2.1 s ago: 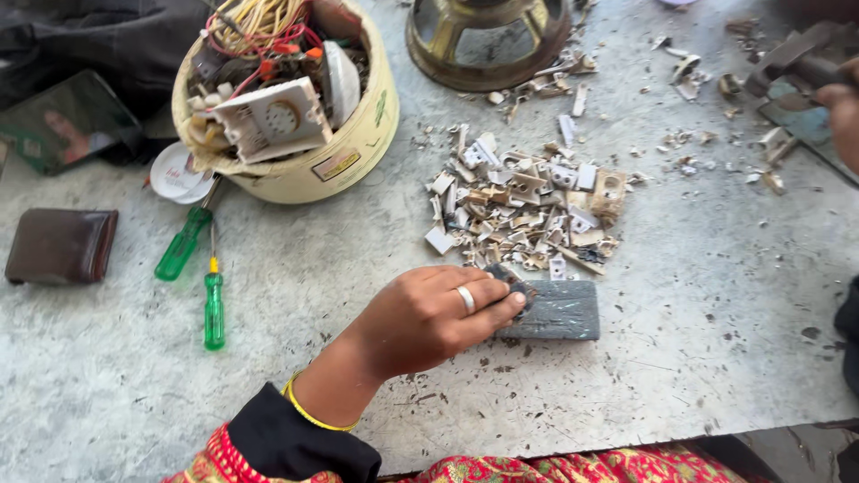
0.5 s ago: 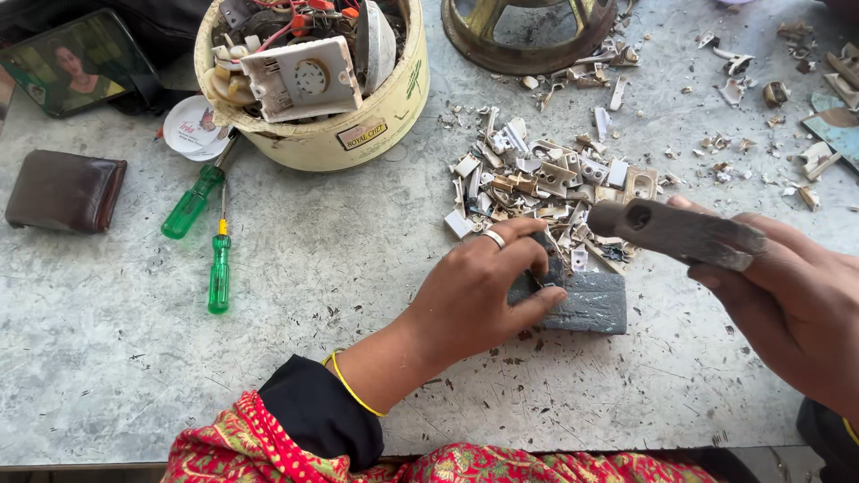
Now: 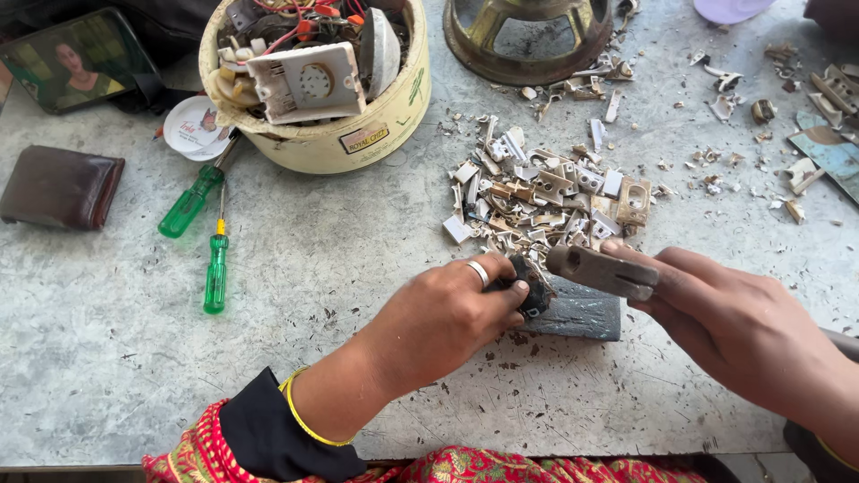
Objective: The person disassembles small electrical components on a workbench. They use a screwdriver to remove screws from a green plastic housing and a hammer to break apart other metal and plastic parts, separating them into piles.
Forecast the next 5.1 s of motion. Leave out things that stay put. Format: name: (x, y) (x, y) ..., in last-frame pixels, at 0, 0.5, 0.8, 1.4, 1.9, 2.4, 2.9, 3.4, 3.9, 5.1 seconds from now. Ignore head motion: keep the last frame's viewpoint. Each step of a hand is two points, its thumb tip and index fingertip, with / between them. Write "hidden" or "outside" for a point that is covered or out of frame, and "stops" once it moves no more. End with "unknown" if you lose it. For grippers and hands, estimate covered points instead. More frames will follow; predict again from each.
claw hammer: (604, 272) (626, 281) (601, 282) (658, 247) (615, 261) (621, 246) (687, 308) (578, 298) (721, 250) (636, 229)
black and cream switch piece: (530, 286) (531, 278) (531, 269) (550, 282) (532, 256) (540, 262) (529, 278) (523, 278) (535, 275) (529, 296)
left hand: (517, 325)/(516, 297) (500, 335)/(508, 293) (501, 328)/(512, 294) (520, 291)/(534, 274) (519, 308)/(519, 278) (515, 291)/(527, 284) (503, 337)/(512, 319) (513, 351)/(507, 318) (519, 352)/(494, 317) (516, 341)/(504, 306)
right hand: (655, 317)/(630, 263) (659, 307)/(619, 245) (638, 321)/(618, 284) (684, 281)/(680, 269) (651, 304)/(644, 270) (657, 284)/(649, 257) (635, 325)/(611, 283) (615, 321)/(593, 290) (625, 331)/(600, 278) (661, 272)/(641, 228)

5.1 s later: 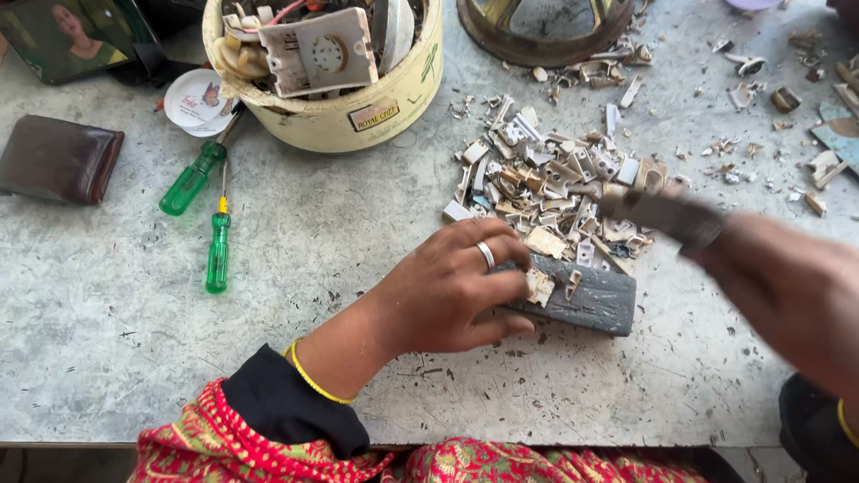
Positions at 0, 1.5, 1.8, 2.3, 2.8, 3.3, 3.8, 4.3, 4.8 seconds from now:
claw hammer: (660, 217) (670, 198) (664, 200) (760, 138) (766, 136) (727, 133) outside (741, 135) (822, 164)
black and cream switch piece: (540, 286) (524, 288) (524, 288) (554, 252) (551, 237) stops
worn light blue flat plate: (840, 138) (840, 138) (840, 138) (840, 138) (840, 138) (840, 138) outside (692, 176) (684, 159)
left hand: (527, 331)/(515, 295) (593, 16)/outside (613, 301)/(641, 241) (595, 290)/(607, 257) (580, 251)/(598, 205) (583, 265)/(592, 195) (577, 258)/(584, 193) stops
right hand: (682, 264)/(662, 217) (718, 223)/(709, 174) (690, 241)/(685, 199) (769, 162)/(782, 143) (712, 204)/(691, 196) (751, 152)/(755, 131) outside (782, 167)/(777, 157) outside

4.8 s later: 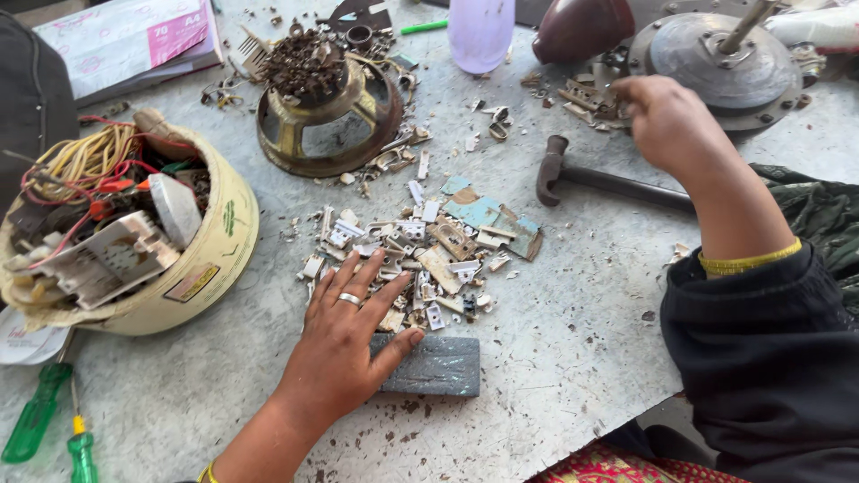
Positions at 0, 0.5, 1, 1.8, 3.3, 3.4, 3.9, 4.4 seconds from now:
claw hammer: (580, 176) (580, 176) (566, 161) (638, 165) stops
bunch of beige plastic fragments: (591, 97) (491, 138) (487, 141) (487, 141) hidden hidden hidden hidden
right hand: (626, 118)/(612, 97) (572, 137)/(536, 115) (580, 175)/(553, 127) (520, 158)/(514, 149) (409, 106)/(409, 96) (415, 116)/(417, 104) (428, 123)/(435, 111) (388, 94)/(375, 91)

